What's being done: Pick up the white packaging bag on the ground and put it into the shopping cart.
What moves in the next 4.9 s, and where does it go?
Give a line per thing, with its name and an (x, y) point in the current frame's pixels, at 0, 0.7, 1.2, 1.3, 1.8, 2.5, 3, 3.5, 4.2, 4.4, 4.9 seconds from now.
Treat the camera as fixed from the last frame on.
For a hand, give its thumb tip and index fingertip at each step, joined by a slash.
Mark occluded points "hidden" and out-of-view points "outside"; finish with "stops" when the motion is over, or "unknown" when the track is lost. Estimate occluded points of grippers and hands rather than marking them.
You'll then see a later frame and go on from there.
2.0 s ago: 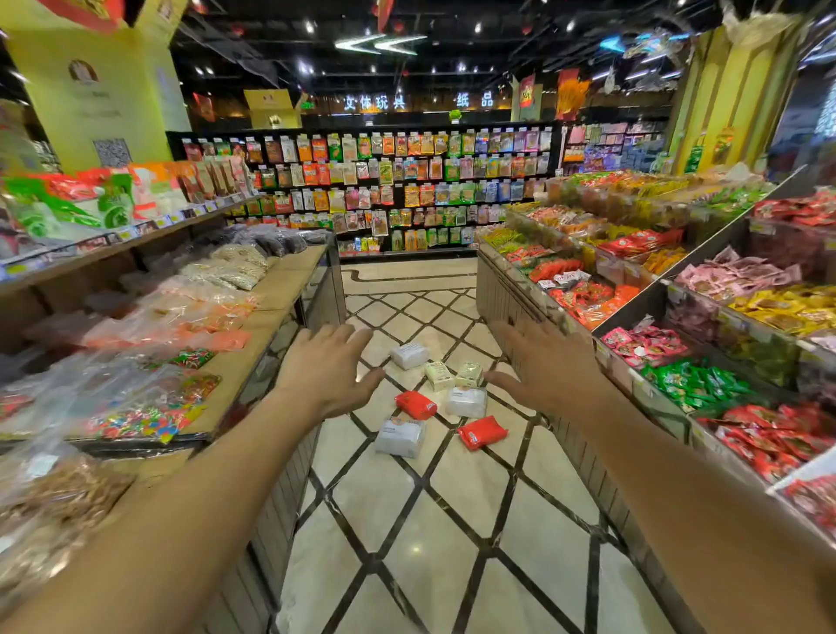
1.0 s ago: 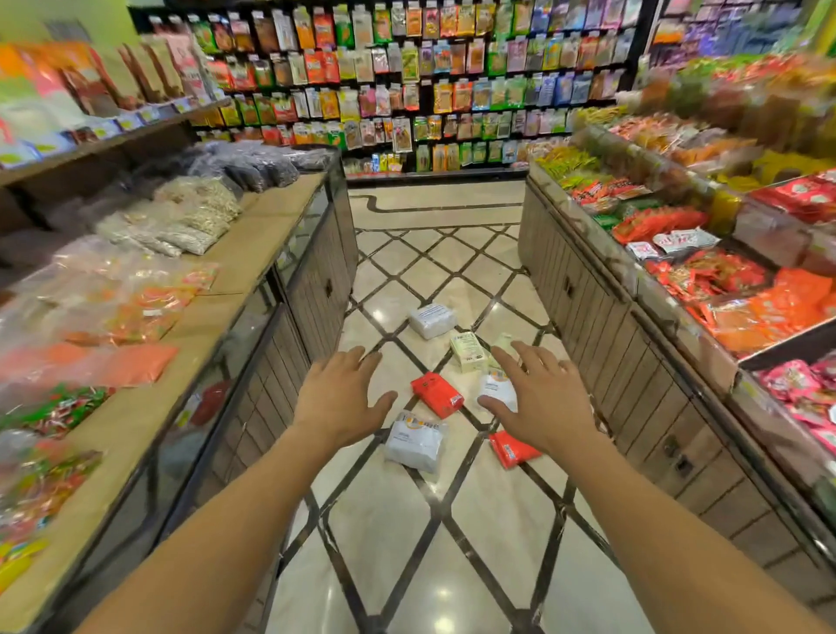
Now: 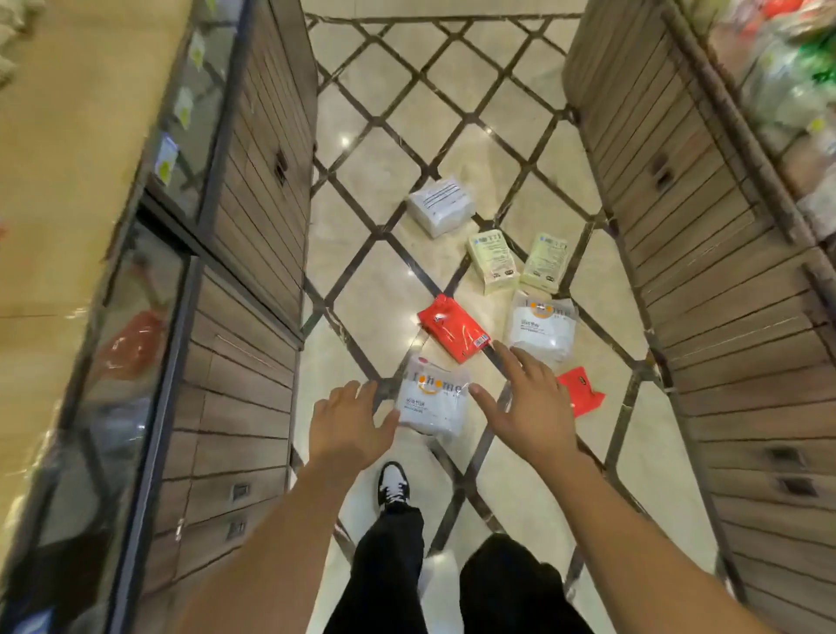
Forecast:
white tohome packaging bag: (432, 396) (432, 396) (433, 398) (433, 398) (436, 383) (498, 309) outside hidden hidden hidden hidden
left hand: (394, 406)/(372, 382) (425, 388)/(415, 381) (428, 374)/(402, 377) (428, 373)/(405, 377) (431, 360)/(410, 363) (489, 280)/(461, 278) outside unknown
right hand: (472, 386)/(496, 343) (446, 395)/(460, 379) (452, 377)/(477, 385) (453, 376)/(471, 387) (450, 366)/(473, 368) (524, 298)/(554, 301) outside unknown

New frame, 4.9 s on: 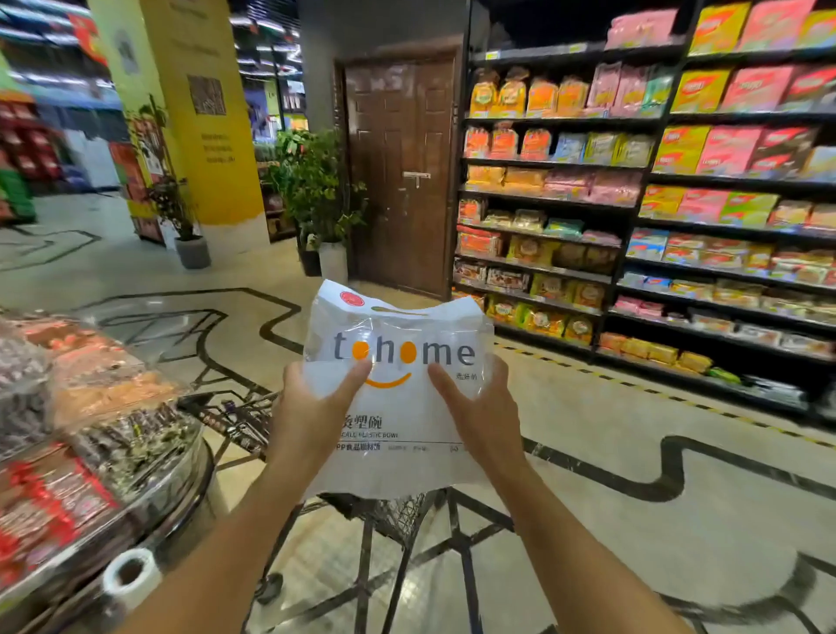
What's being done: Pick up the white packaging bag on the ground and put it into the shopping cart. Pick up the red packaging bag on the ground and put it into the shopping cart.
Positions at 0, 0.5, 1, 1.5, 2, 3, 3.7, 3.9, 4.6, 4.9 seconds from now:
white tohome packaging bag: (396, 392) (422, 324) (400, 324) (374, 386) (358, 429) (352, 393) hidden hidden hidden hidden
left hand: (365, 361)/(325, 365) (401, 310)/(376, 320) (377, 324)/(356, 341) (356, 385)/(343, 406) (340, 431)/(333, 450) (302, 390)/(272, 396) (160, 631)/outside unknown
right hand: (432, 367)/(475, 352) (443, 305)/(463, 303) (402, 314)/(408, 315) (373, 375)/(382, 370) (355, 415)/(361, 410) (306, 385)/(290, 380) (162, 482)/(49, 460) outside unknown

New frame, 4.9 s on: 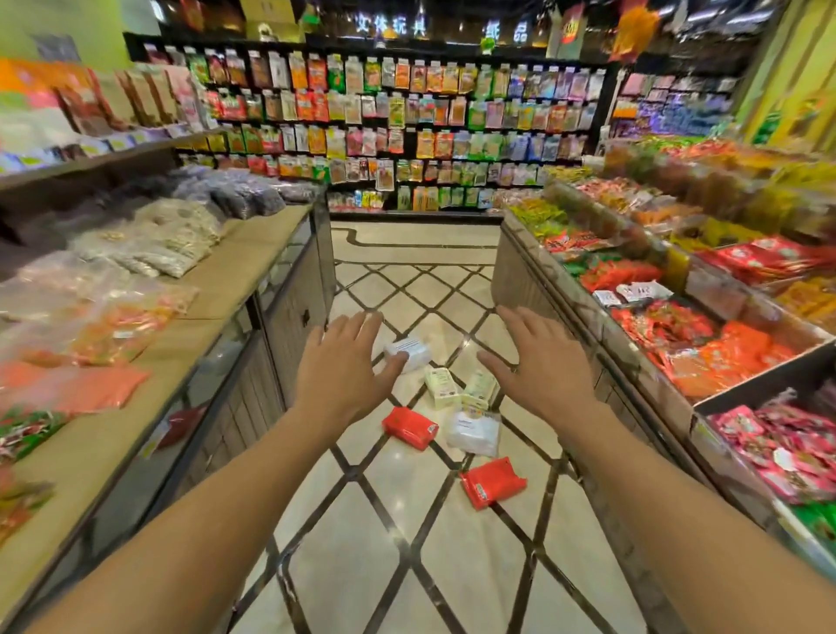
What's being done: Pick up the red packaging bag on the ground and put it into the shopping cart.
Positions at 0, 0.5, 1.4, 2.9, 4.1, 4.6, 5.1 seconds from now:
red packaging bag: (410, 426) (410, 426) (410, 426) (412, 422) (486, 288) (543, 215) (639, 229)
red packaging bag: (492, 482) (492, 482) (492, 482) (492, 481) (533, 328) (610, 266) (740, 393)
left hand: (403, 351)/(376, 313) (422, 271)/(414, 250) (454, 315)/(450, 308) (426, 428)/(415, 433) (483, 289)/(482, 291) (536, 220)/(550, 229) (638, 244)/(679, 274)
right hand: (480, 351)/(500, 306) (471, 278)/(489, 256) (481, 320)/(499, 320) (484, 470)/(501, 494) (532, 314)/(553, 329) (607, 248)/(640, 261) (746, 350)/(819, 403)

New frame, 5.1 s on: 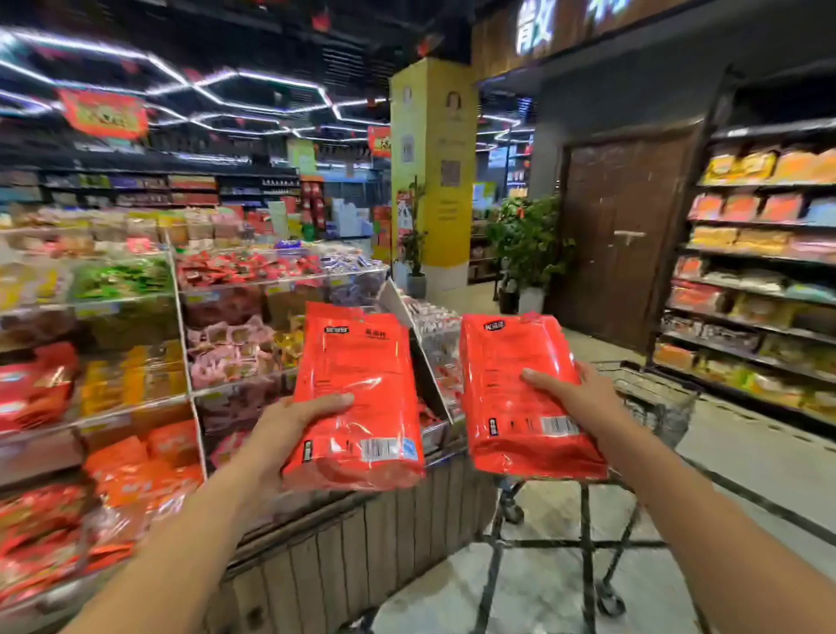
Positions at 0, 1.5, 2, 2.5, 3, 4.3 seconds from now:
red packaging bag: (355, 399) (695, 302) (689, 301) (644, 316) (611, 364) (627, 378)
red packaging bag: (526, 395) (779, 322) (755, 305) (690, 318) (641, 354) (655, 372)
left hand: (354, 412)/(355, 405) (698, 301)/(680, 303) (692, 303)/(677, 305) (652, 316)/(632, 324) (622, 360)/(606, 372) (600, 374)/(581, 369)
right hand: (521, 378)/(535, 369) (782, 310)/(807, 316) (753, 305)/(760, 307) (688, 320)/(692, 319) (640, 354)/(637, 355) (602, 367)/(587, 361)

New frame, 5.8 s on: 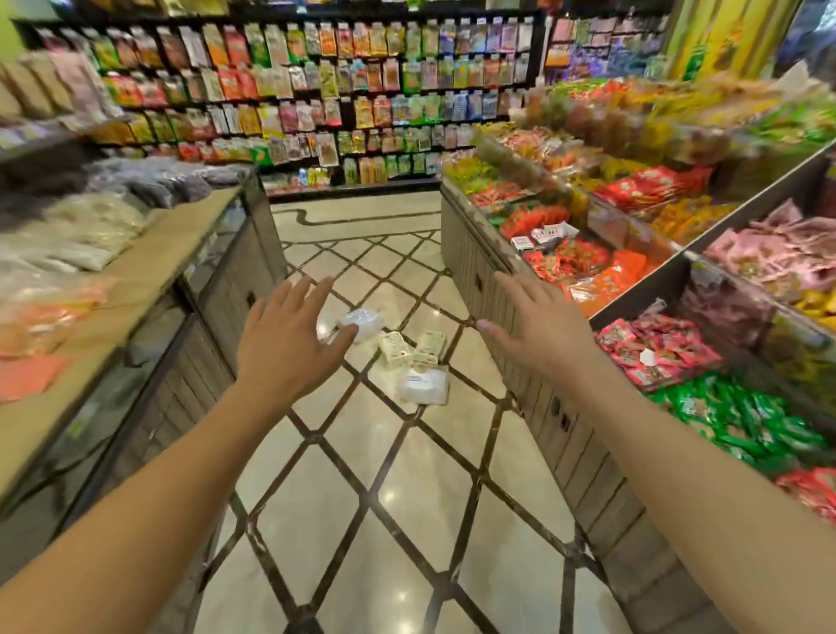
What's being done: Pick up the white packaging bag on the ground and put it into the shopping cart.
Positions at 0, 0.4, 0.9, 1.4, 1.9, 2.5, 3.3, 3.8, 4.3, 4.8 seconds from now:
white tohome packaging bag: (423, 384) (423, 384) (423, 384) (423, 384) (423, 384) (423, 384) (422, 382) (424, 345) (466, 235) (502, 182)
left hand: (353, 322)/(327, 274) (357, 264)/(339, 236) (372, 231)/(362, 215) (400, 240)/(392, 234) (405, 293)/(399, 294) (415, 370)/(402, 366) (421, 368)/(405, 374) (419, 338)/(408, 337) (457, 223)/(455, 227) (486, 158)/(516, 169)
right hand: (479, 318)/(499, 269) (426, 266)/(441, 235) (413, 232)/(428, 215) (427, 245)/(439, 238) (428, 300)/(440, 296) (436, 372)/(454, 366) (429, 369)/(446, 374) (432, 333)/(450, 338) (470, 221)/(500, 226) (489, 153)/(536, 168)

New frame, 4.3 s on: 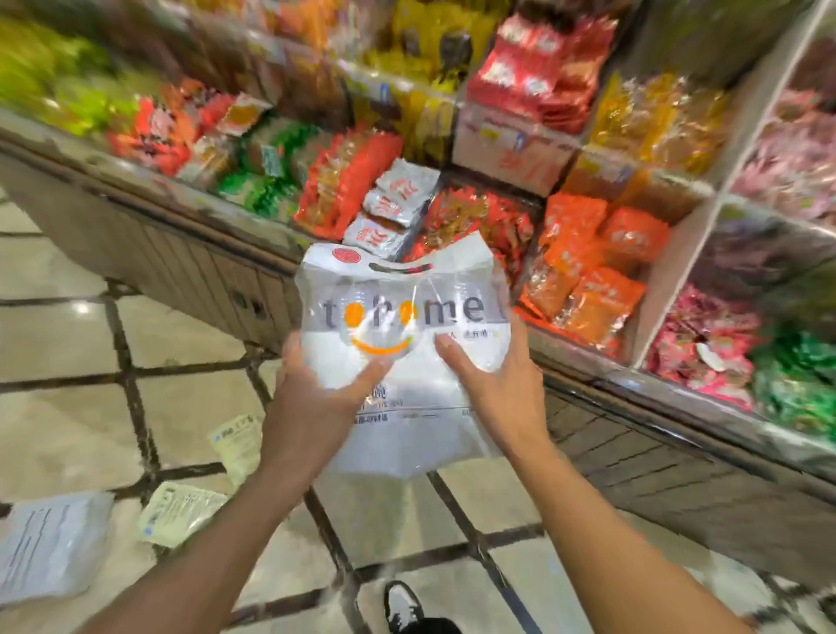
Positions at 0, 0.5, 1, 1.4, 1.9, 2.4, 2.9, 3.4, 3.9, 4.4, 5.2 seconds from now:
white tohome packaging bag: (402, 357) outside hidden hidden hidden hidden hidden outside outside outside outside
left hand: (388, 360)/(331, 342) outside unknown

